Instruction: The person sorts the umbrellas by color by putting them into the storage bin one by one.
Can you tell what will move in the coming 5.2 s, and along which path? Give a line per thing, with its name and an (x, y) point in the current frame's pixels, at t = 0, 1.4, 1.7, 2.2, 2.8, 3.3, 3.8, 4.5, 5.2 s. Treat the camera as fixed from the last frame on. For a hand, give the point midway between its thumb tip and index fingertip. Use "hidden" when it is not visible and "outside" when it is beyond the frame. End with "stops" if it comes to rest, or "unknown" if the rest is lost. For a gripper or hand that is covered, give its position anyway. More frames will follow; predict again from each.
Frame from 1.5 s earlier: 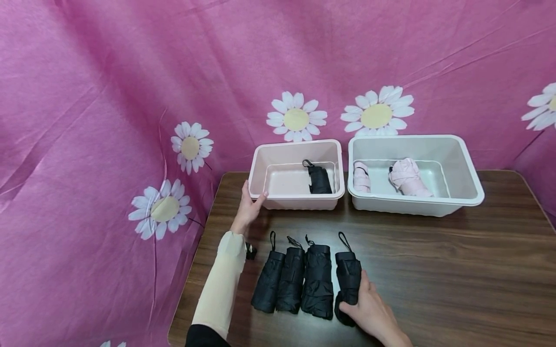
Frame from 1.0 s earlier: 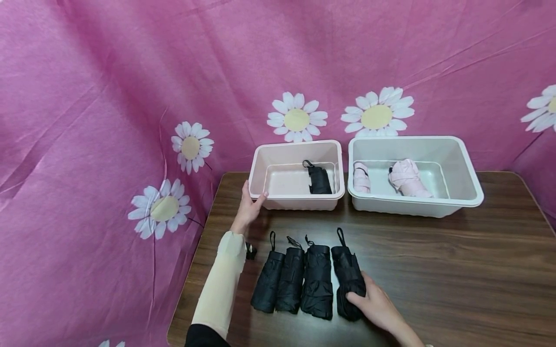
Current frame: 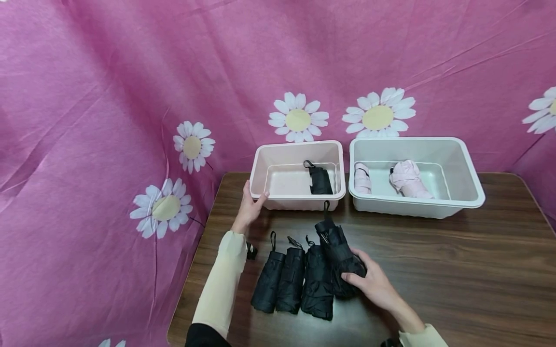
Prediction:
black folded umbrella: (341, 255) (331, 194) (325, 183) (314, 175) (308, 170) (307, 168) (304, 169) (299, 181) (299, 181)
right hand: (353, 262) (341, 200) (335, 190) (325, 179) (316, 173) (314, 171) (313, 171) (329, 169) (336, 196)

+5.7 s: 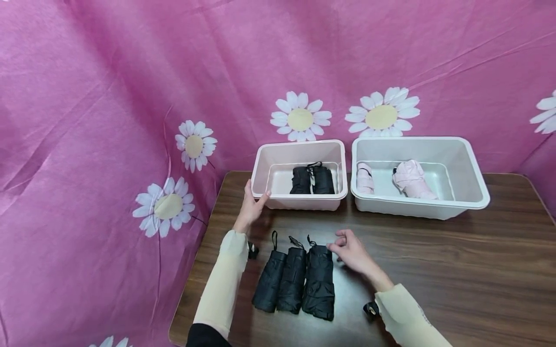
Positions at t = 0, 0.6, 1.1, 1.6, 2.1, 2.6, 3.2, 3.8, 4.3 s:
right hand: (339, 241) (334, 276) (333, 281) (330, 281) (328, 283) (328, 287) (328, 292) (332, 294) (329, 282)

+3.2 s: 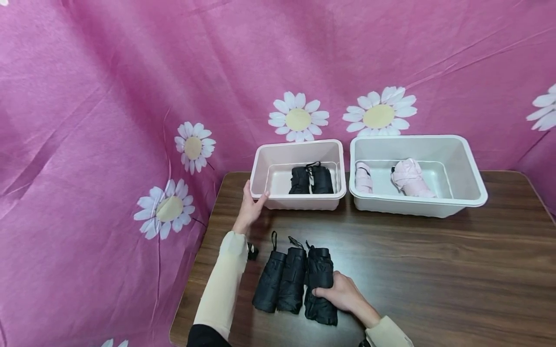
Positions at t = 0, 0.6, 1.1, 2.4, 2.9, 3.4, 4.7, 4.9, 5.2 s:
black folded umbrella: (321, 285) (325, 286) (322, 275) (326, 228) (326, 209) (327, 189) (301, 163) (297, 162) (294, 162)
right hand: (328, 291) (331, 293) (328, 281) (333, 236) (336, 214) (335, 197) (312, 170) (308, 168) (305, 169)

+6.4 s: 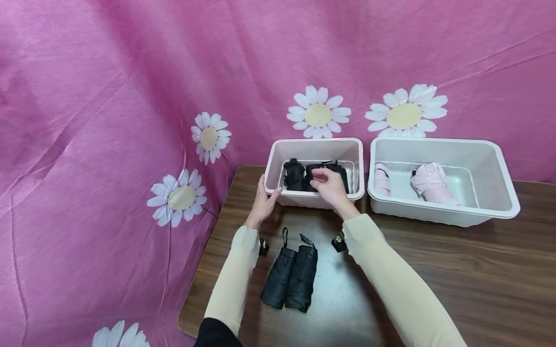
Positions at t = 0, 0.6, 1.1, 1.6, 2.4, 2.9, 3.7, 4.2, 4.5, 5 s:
black folded umbrella: (301, 279) (301, 279) (301, 279) (301, 279) (303, 279) (303, 279) (315, 275) stops
right hand: (318, 176) (326, 170) (335, 190) (326, 252) (312, 281) (312, 279) (325, 275) stops

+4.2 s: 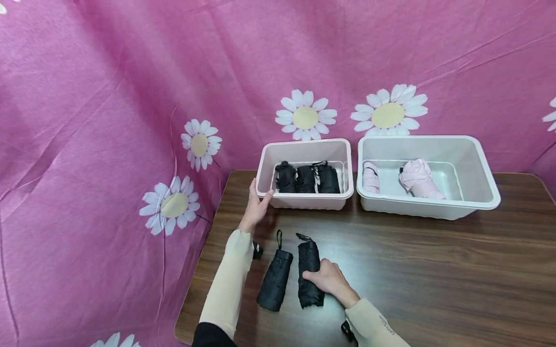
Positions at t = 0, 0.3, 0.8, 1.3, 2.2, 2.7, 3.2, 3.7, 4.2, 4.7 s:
black folded umbrella: (310, 275) (311, 275) (309, 275) (309, 274) (311, 273) (311, 268) (314, 257) (316, 246) (320, 232) (326, 211)
right hand: (318, 276) (319, 274) (318, 275) (315, 275) (318, 273) (317, 265) (319, 255) (323, 247) (329, 233) (336, 212)

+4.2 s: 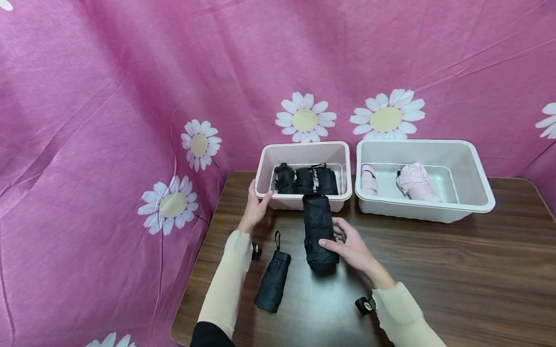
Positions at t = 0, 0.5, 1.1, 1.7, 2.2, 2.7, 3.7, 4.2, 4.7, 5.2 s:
black folded umbrella: (320, 232) (326, 212) (334, 178) (331, 162) (327, 163) (322, 175) (319, 179) stops
right hand: (328, 234) (335, 213) (344, 179) (340, 164) (336, 163) (341, 172) (341, 168) (336, 187) (317, 221) (293, 269)

